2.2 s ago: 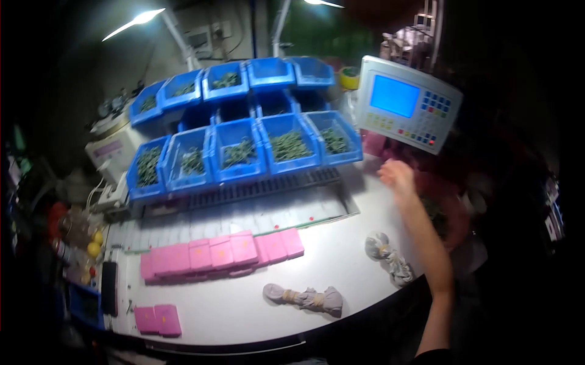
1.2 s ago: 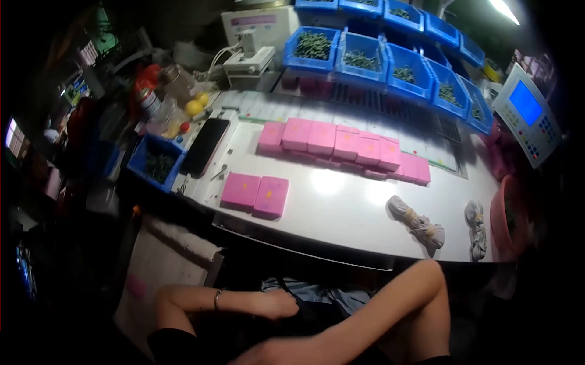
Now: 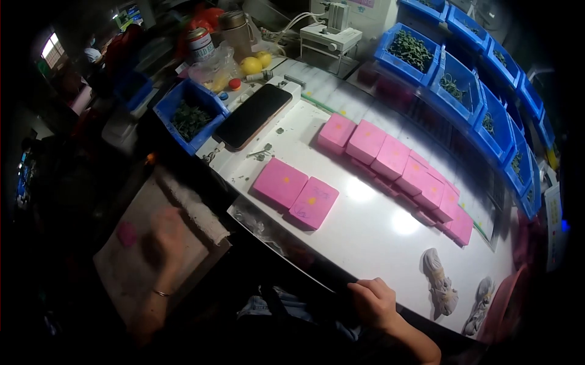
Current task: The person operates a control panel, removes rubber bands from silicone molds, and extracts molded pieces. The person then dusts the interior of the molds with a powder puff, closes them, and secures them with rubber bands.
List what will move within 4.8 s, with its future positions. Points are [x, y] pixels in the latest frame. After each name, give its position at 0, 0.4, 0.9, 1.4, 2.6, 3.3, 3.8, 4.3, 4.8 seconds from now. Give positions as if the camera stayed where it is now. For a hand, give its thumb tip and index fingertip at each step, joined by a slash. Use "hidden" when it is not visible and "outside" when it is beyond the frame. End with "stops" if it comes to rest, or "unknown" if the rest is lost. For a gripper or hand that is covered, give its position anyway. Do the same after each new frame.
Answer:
pink silicone mold: [126, 235] [171, 244] [361, 247] [412, 256] [390, 258] [396, 265] [398, 263] [398, 262] [395, 255]
left hand: [174, 219]/[170, 215] [127, 226]/[120, 223] [361, 271]/[354, 205] [415, 274]/[423, 220] [380, 275]/[403, 238] [390, 277]/[413, 246] [393, 275]/[414, 246] [390, 275]/[408, 243] [385, 269]/[398, 233]
right hand: [357, 292]/[352, 285] [356, 295]/[354, 286] [396, 286]/[408, 274] [428, 269]/[447, 257] [416, 256]/[416, 250] [388, 270]/[393, 267] [385, 270]/[390, 264] [401, 275]/[405, 255] [397, 274]/[421, 235]

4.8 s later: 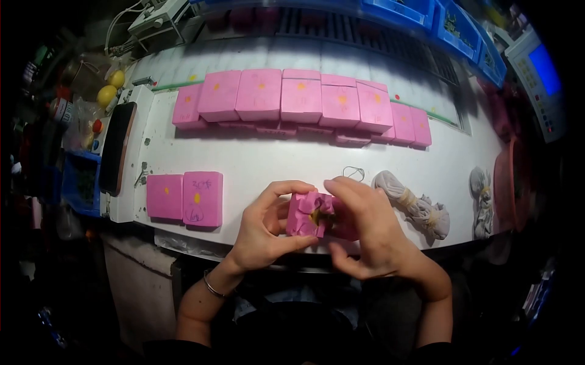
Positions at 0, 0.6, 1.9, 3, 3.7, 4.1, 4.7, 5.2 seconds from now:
pink silicone mold: [318, 216] [318, 218] [332, 183] stops
pink and yellow mold insert: hidden hidden [371, 223] [364, 253] [365, 243] [296, 231] [311, 251] [318, 256]
green wax ring: [325, 214] [336, 220] [376, 216] [365, 260] [366, 248] [402, 225] [355, 233] [357, 244]
left hand: [314, 239]/[309, 187] [315, 239]/[310, 188] [374, 227]/[351, 230] [357, 236]/[333, 251] [358, 234]/[335, 241] [286, 206]/[295, 226] [353, 249]/[358, 214] [353, 258]/[364, 226]
right hand: [335, 239]/[333, 183] [336, 244]/[335, 192] [367, 228]/[369, 194] [363, 236]/[365, 229] [366, 231]/[371, 222] [423, 201]/[397, 214] [368, 244]/[373, 226] [375, 249]/[371, 257]

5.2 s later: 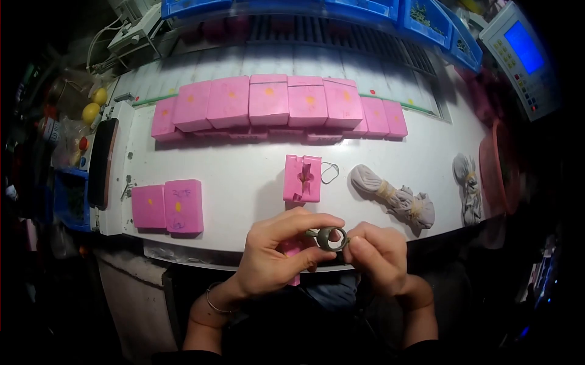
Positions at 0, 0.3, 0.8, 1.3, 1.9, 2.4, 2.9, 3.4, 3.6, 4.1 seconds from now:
pink and yellow mold insert: [292, 253] [284, 248] [297, 249] [275, 220] [257, 195] [258, 196] [260, 197] [261, 198] [262, 199] hidden
green wax ring: [331, 238] [320, 229] [339, 228] outside hidden hidden hidden hidden hidden hidden
left hand: [329, 253]/[336, 219] [323, 247]/[324, 215] [327, 241]/[339, 209] [266, 184]/[275, 170] [263, 199]/[251, 172] [266, 198]/[251, 177] [269, 199]/[258, 181] [274, 199]/[262, 185] [277, 198]/[264, 184] [278, 198]/[268, 184]
right hand: [350, 242]/[347, 250] [332, 263]/[333, 265] [354, 248]/[363, 222] outside [532, 79]/[542, 78] [537, 95]/[539, 100] [535, 85]/[548, 106] [533, 84]/[550, 110] [533, 85]/[549, 107] [548, 87]/[549, 97]

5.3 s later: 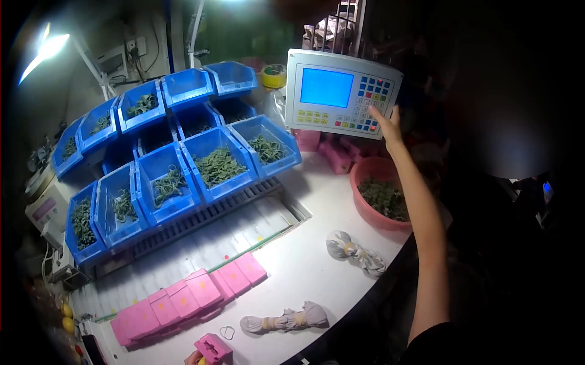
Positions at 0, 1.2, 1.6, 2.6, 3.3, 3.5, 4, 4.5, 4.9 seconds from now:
pink silicone mold: [213, 349] [213, 349] [213, 349] [213, 349] [209, 350] [207, 357] [222, 358] [220, 357] [227, 358]
pink and yellow mold insert: [202, 361] [202, 363] [252, 363] [255, 320] [248, 320] [254, 330] [248, 338] stops
left hand: [206, 359]/[198, 352] outside/[194, 358] outside/[245, 357] outside [209, 352]/[189, 337] [203, 356]/[187, 339] [218, 355]/[204, 338] [229, 363]/[195, 344] outside/[208, 346]
right hand: [369, 108]/[385, 99] [239, 341]/[226, 337] outside/[238, 355] [257, 332]/[247, 315] [246, 337]/[236, 321] [252, 340]/[242, 323] [252, 360]/[235, 342] [214, 343]/[215, 340] [216, 336]/[218, 337]

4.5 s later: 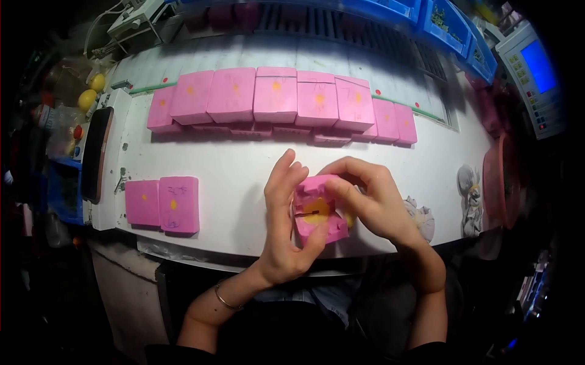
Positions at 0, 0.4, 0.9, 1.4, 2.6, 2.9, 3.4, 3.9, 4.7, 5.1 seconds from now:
pink silicone mold: [318, 210] [321, 216] [324, 287] hidden hidden [362, 303] [325, 254] [318, 215] [302, 224] [302, 227]
left hand: [323, 226]/[302, 168] [329, 248]/[321, 184] [312, 234]/[313, 203] [273, 272]/[285, 269] [291, 276]/[303, 265] [293, 279]/[305, 271] [279, 272]/[277, 249] [318, 242]/[296, 193] [300, 234]/[291, 188] [307, 258]/[310, 207]
right hand: [329, 183]/[325, 180] [335, 175]/[328, 177] [345, 260]/[346, 244] [325, 293]/[321, 288] [312, 277]/[313, 267] [360, 310]/[361, 288] [323, 273]/[352, 207] [331, 237]/[327, 184] [319, 200]/[313, 182] [317, 182]/[317, 177]

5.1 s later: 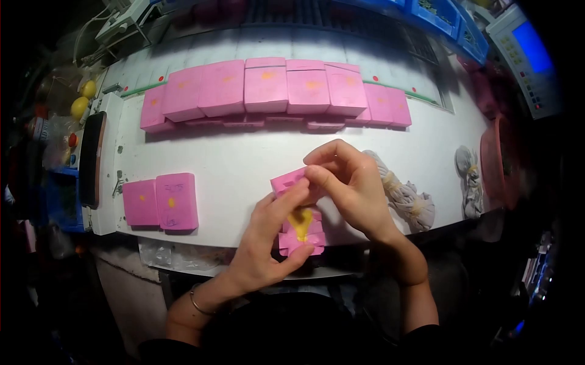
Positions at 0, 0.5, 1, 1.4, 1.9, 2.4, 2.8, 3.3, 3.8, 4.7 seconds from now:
pink silicone mold: [300, 214] [299, 213] [294, 207] [296, 212] [299, 209] [304, 215] [308, 211] [303, 203] [313, 214] [320, 209]
pink and yellow mold insert: [347, 188] [347, 188] [347, 188] [347, 188] [347, 188] [343, 190] [350, 187] [353, 202] [352, 194] [387, 174]
gray cloth powder puff: [401, 193] [376, 185] [341, 213] [358, 196] [382, 183] [429, 194] stops
left hand: [308, 247]/[307, 194] [310, 251]/[296, 181] [304, 249]/[294, 176] [307, 239]/[294, 163] [302, 240]/[291, 161] [300, 235]/[312, 189] [302, 227]/[323, 201] [309, 220]/[322, 200] [314, 235]/[314, 194] [319, 231]/[315, 183]
right hand: [313, 168]/[312, 164] [384, 205]/[375, 168] [331, 239]/[305, 216] [340, 225]/[314, 198] [366, 206]/[345, 183] [350, 209]/[347, 181] [347, 210]/[348, 187] [350, 213]/[363, 180] [366, 218]/[353, 190] [382, 198]/[402, 151]

